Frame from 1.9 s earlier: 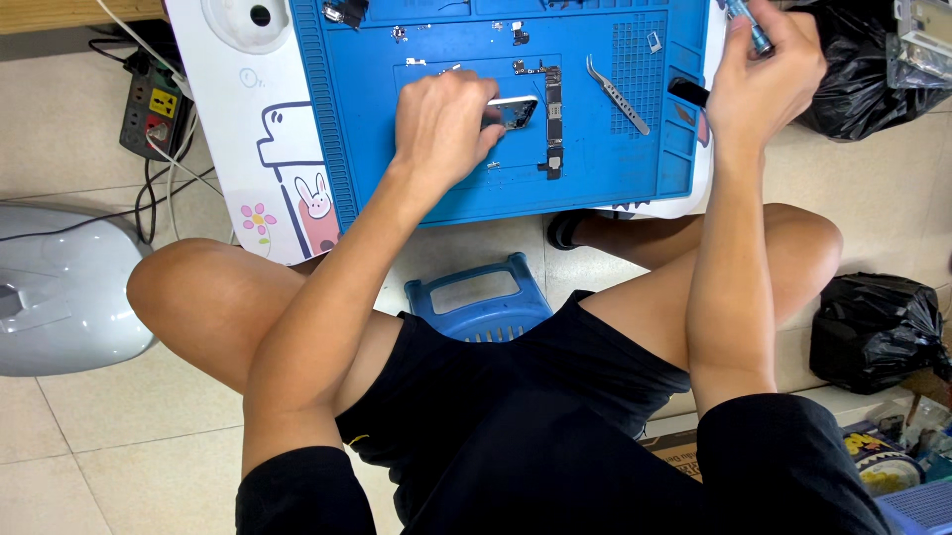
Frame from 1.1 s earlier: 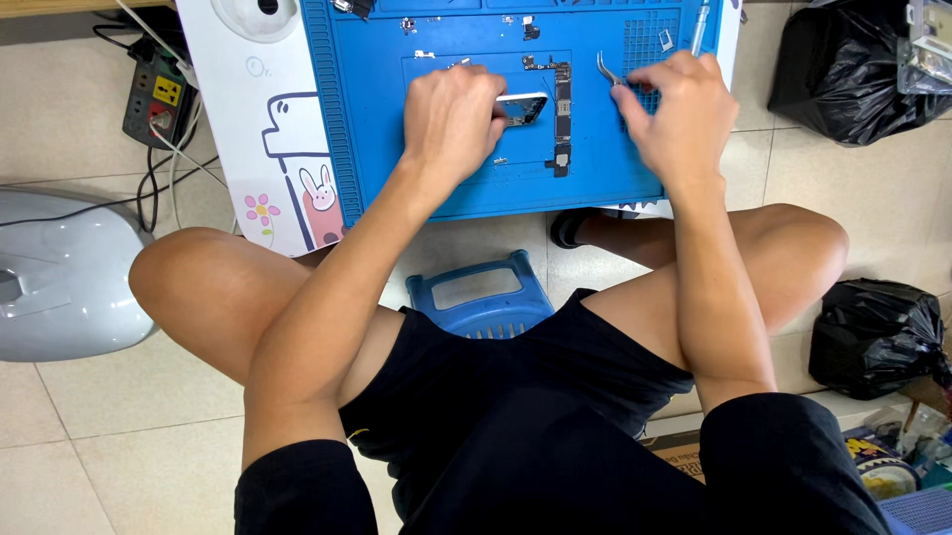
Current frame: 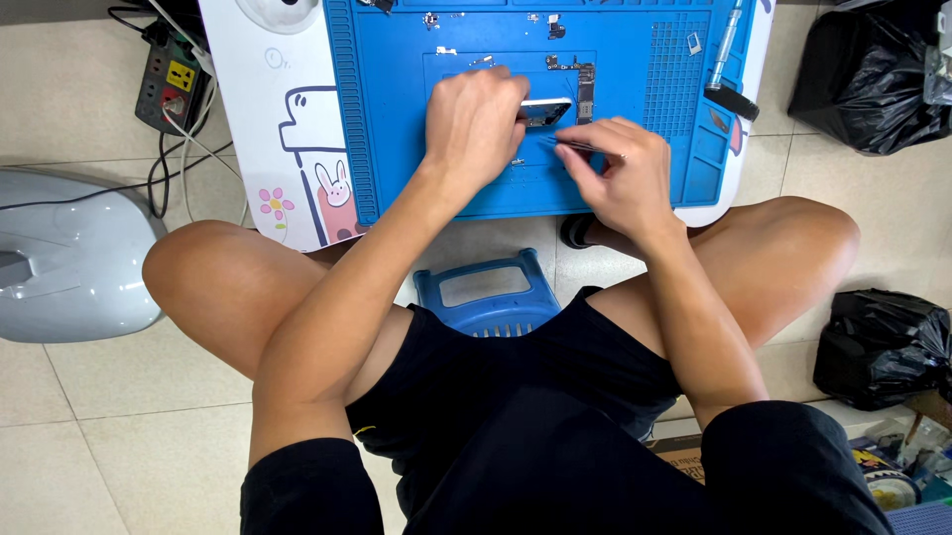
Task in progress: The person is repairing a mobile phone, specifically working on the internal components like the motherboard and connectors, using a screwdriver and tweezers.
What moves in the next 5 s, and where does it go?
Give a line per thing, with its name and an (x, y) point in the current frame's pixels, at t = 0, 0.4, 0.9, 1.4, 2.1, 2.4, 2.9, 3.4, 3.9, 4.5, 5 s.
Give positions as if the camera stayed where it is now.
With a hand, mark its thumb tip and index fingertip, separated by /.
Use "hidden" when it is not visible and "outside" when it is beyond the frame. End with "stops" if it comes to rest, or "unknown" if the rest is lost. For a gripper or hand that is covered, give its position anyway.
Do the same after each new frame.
curved metal tweezers: (583, 146) (576, 137) (570, 135) (569, 131) (568, 130) (568, 130) stops
right hand: (558, 144)/(558, 139) (554, 133)/(553, 127) (551, 131)/(549, 130) (550, 129)/(548, 129) (551, 128)/(548, 128) (551, 128)/(547, 127) stops

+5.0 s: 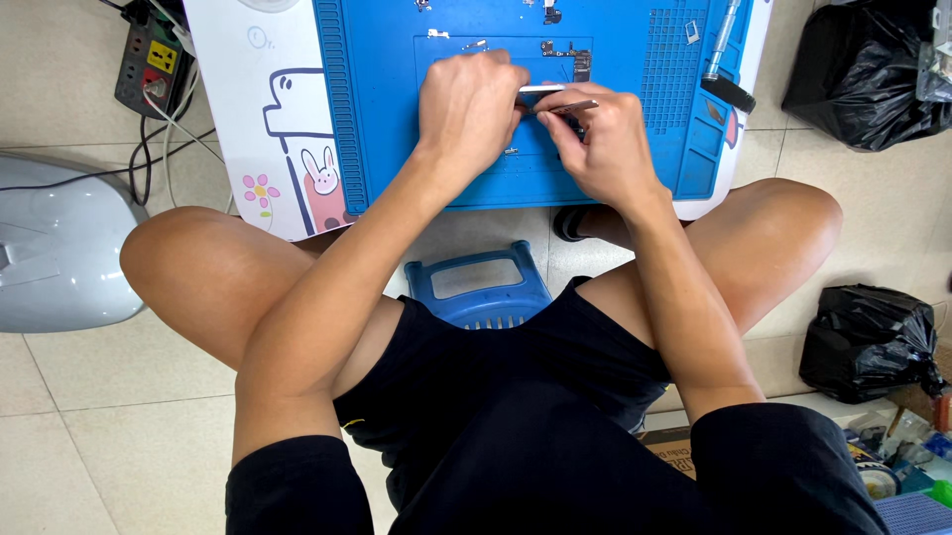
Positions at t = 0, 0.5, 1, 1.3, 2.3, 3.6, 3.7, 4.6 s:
curved metal tweezers: (562, 108) (570, 106) (670, 96) (659, 97) (650, 66) stops
right hand: (544, 111)/(539, 110) (548, 114)/(544, 117) (649, 87)/(647, 61) (637, 128)/(658, 64) outside (557, 96)/(570, 91) (552, 96)/(567, 92) (548, 90)/(569, 91)

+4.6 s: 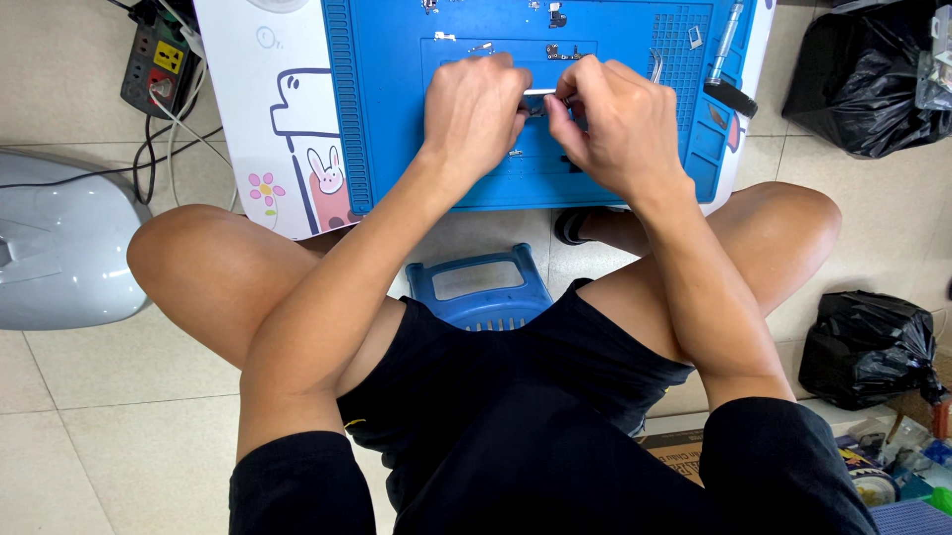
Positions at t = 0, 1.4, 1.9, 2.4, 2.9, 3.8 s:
silver precision screwdriver: (573, 106) (574, 109) (574, 109) (565, 103) (552, 106) hidden

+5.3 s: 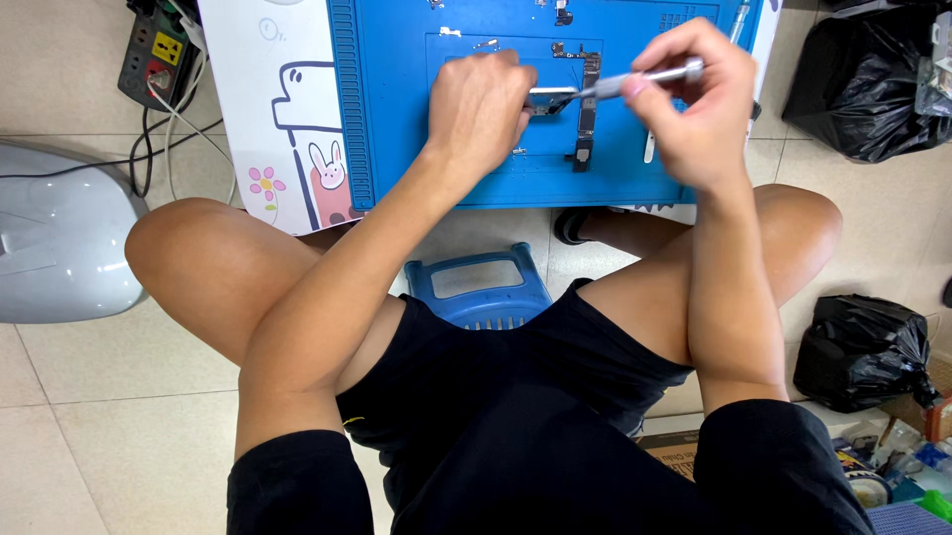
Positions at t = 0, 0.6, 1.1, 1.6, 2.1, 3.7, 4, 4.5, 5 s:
silver precision screwdriver: (640, 80) (660, 14) (652, 20) (612, 16) (603, 13) hidden hidden hidden outside
right hand: (629, 73)/(638, 70) (663, 13)/(663, 15) (630, 8)/(636, 4) (595, 16)/(601, 6) (592, 19)/outside unknown

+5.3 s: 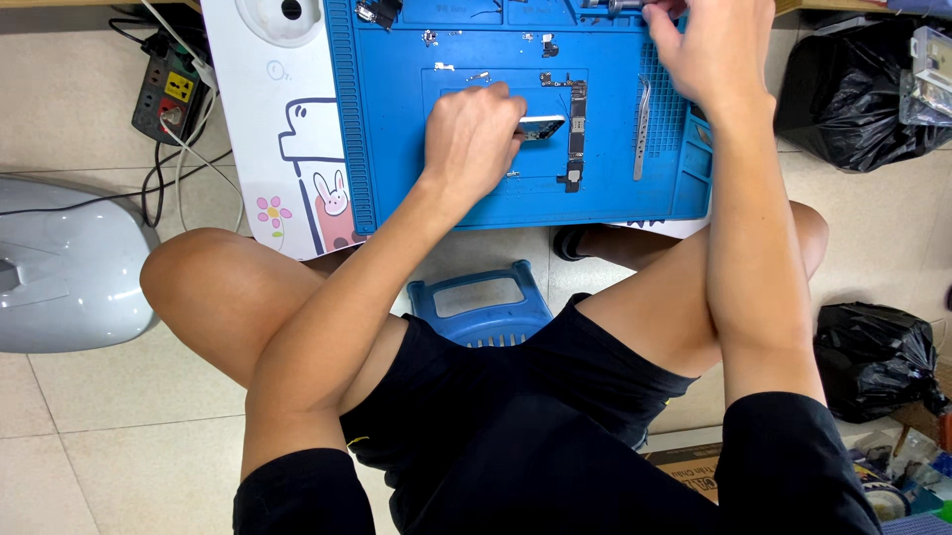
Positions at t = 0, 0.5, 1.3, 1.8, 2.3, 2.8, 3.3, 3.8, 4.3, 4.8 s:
white opened phone: (533, 126) (530, 130) (529, 131) (510, 141) (487, 149) (492, 151) (496, 150) (500, 151) (539, 146) (546, 144)
left hand: (517, 131)/(504, 131) (514, 130)/(504, 130) (516, 134)/(505, 128) (535, 147)/(529, 105) (378, 97)/(379, 100) (358, 101)/(363, 102) (381, 99)/(364, 85) (453, 87)/(449, 91) (532, 100)/(529, 78) (536, 96)/(537, 75)
right hand: (653, 6)/(665, 6) (590, 108)/(589, 102) (570, 116)/(567, 110) (555, 120)/(555, 119) (553, 122)/(555, 120) (552, 124)/(554, 123) (556, 125)/(555, 125) (555, 129)/(554, 128) (556, 128)/(556, 128) (662, 40)/(660, 40)

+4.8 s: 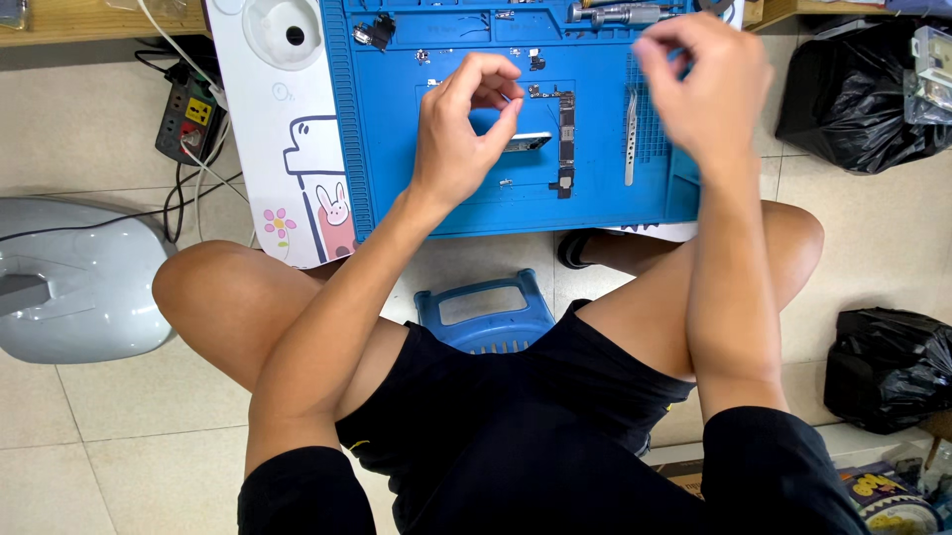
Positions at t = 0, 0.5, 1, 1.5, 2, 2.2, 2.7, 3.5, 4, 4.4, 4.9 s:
light blue precision screwdriver: (695, 63) (698, 60) (685, 41) (644, 52) (601, 92) (622, 86) (604, 81) (597, 83) (599, 81) (598, 81) (608, 77)
left hand: (517, 102)/(516, 81) (519, 106)/(520, 88) (516, 98)/(511, 71) (508, 87)/(500, 64) (508, 86)/(501, 70) (508, 87)/(502, 71) (509, 88)/(498, 65) (516, 97)/(512, 76) (517, 101)/(512, 77) (525, 103)/(529, 88) (526, 103)/(527, 93)
right hand: (640, 45)/(640, 45) (699, 50)/(704, 63) (658, 38)/(671, 24) (623, 56)/(638, 32) (573, 89)/(582, 74) (594, 86)/(604, 74) (586, 79)/(585, 74) (575, 75)/(575, 79) (576, 74)/(576, 78) (578, 74)/(578, 78) (588, 67)/(587, 74)

